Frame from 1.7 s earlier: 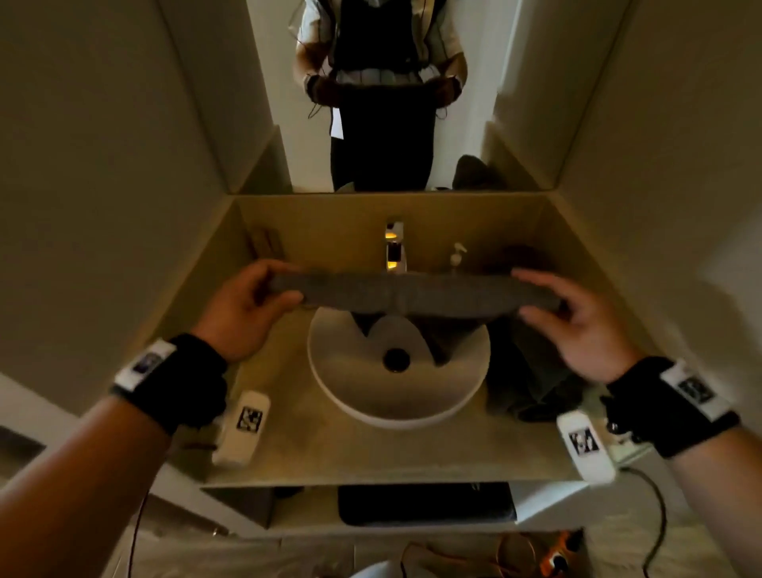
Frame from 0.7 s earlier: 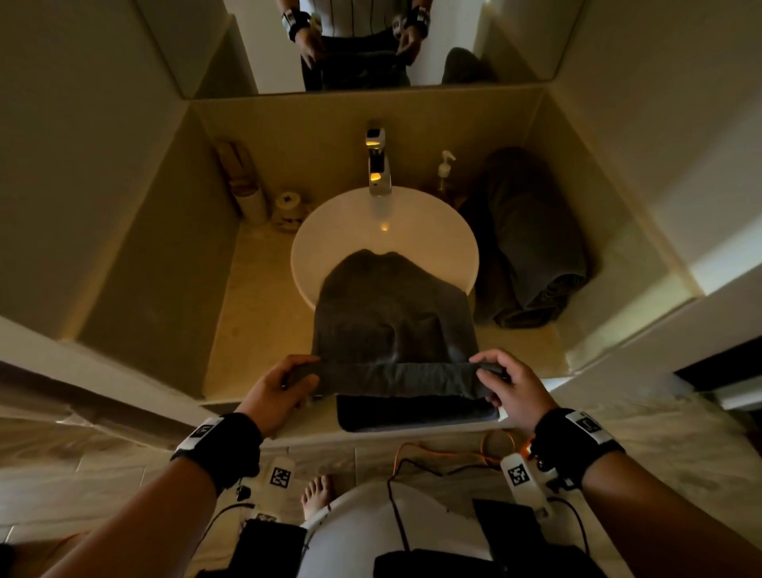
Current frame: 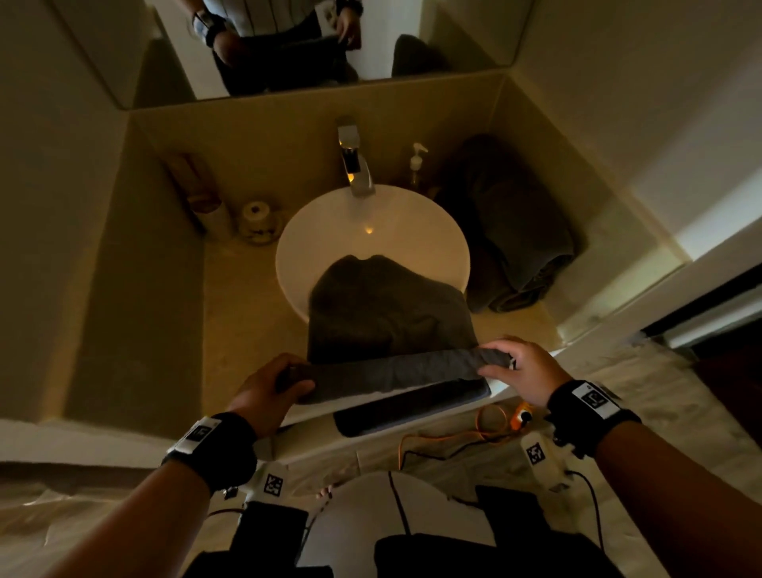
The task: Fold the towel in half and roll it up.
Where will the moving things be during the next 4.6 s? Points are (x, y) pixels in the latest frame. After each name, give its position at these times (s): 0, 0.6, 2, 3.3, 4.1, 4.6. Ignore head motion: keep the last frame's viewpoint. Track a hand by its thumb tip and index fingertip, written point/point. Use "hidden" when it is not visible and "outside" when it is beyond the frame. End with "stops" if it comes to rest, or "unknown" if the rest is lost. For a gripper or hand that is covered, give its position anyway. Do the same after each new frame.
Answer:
dark grey hand towel: (391, 331) (394, 324) (392, 330) (387, 333) (384, 218) (378, 126)
left hand: (310, 378)/(312, 368) (317, 353)/(330, 348) (312, 363)/(309, 348) (302, 356)/(303, 349) (275, 157)/(252, 145) (251, 92)/(237, 70)
right hand: (480, 370)/(475, 351) (479, 336)/(465, 334) (475, 331)/(469, 311) (466, 343)/(456, 306) (465, 139)/(462, 117) (488, 44)/(493, 44)

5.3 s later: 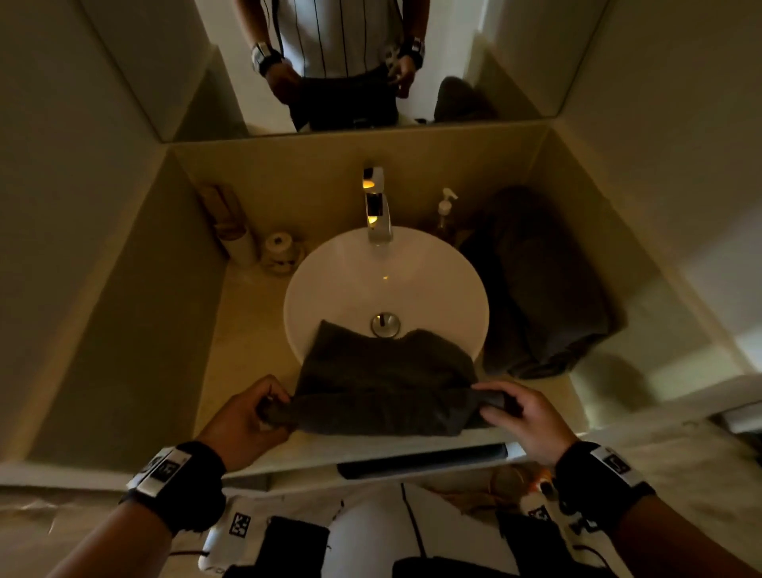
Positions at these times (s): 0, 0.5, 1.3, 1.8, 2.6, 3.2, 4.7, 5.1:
dark grey hand towel: (386, 389) (384, 402) (386, 411) (389, 413) (393, 429) (393, 427) (395, 417) (398, 412)
left hand: (291, 433)/(289, 409) (297, 424)/(301, 420) (307, 458)/(301, 426) (301, 466)/(300, 435) (312, 464)/(300, 455) (308, 490)/(313, 449) (310, 445)/(311, 409) (317, 442)/(311, 425)
right hand: (479, 410)/(473, 390) (477, 404)/(465, 387) (474, 437)/(474, 409) (476, 446)/(476, 414) (483, 455)/(475, 426) (476, 454)/(469, 417) (492, 418)/(481, 398) (485, 406)/(480, 407)

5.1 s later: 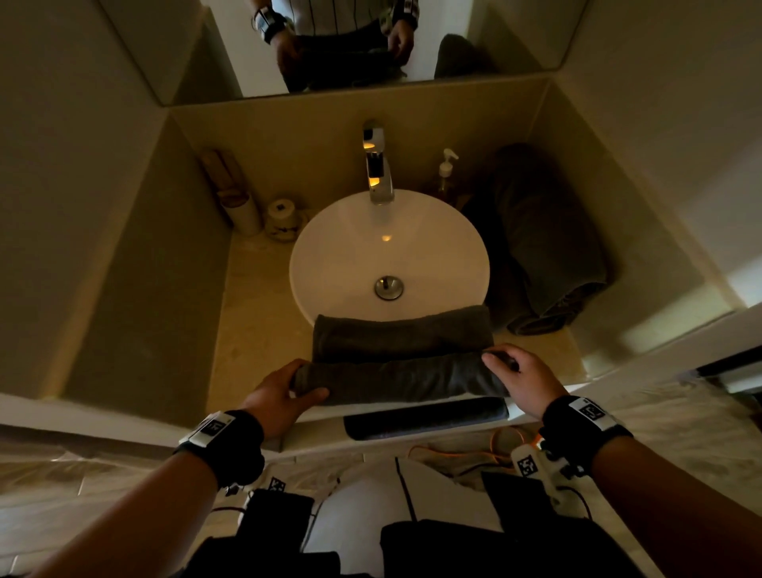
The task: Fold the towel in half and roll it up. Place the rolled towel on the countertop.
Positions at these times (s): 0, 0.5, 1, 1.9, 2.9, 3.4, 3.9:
dark grey hand towel: (402, 361) (400, 359) (402, 350) (395, 331) (423, 297) (554, 196) (573, 181)
left hand: (327, 388)/(321, 375) (320, 365)/(317, 357) (325, 345)/(314, 340) (324, 320)/(311, 329) (339, 298)/(344, 275) (470, 150)/(476, 123) (539, 105)/(536, 113)
right hand: (485, 354)/(481, 355) (480, 350)/(480, 345) (482, 331)/(479, 327) (467, 304)/(467, 321) (505, 293)/(497, 284) (624, 244)/(629, 231) (619, 228)/(639, 225)

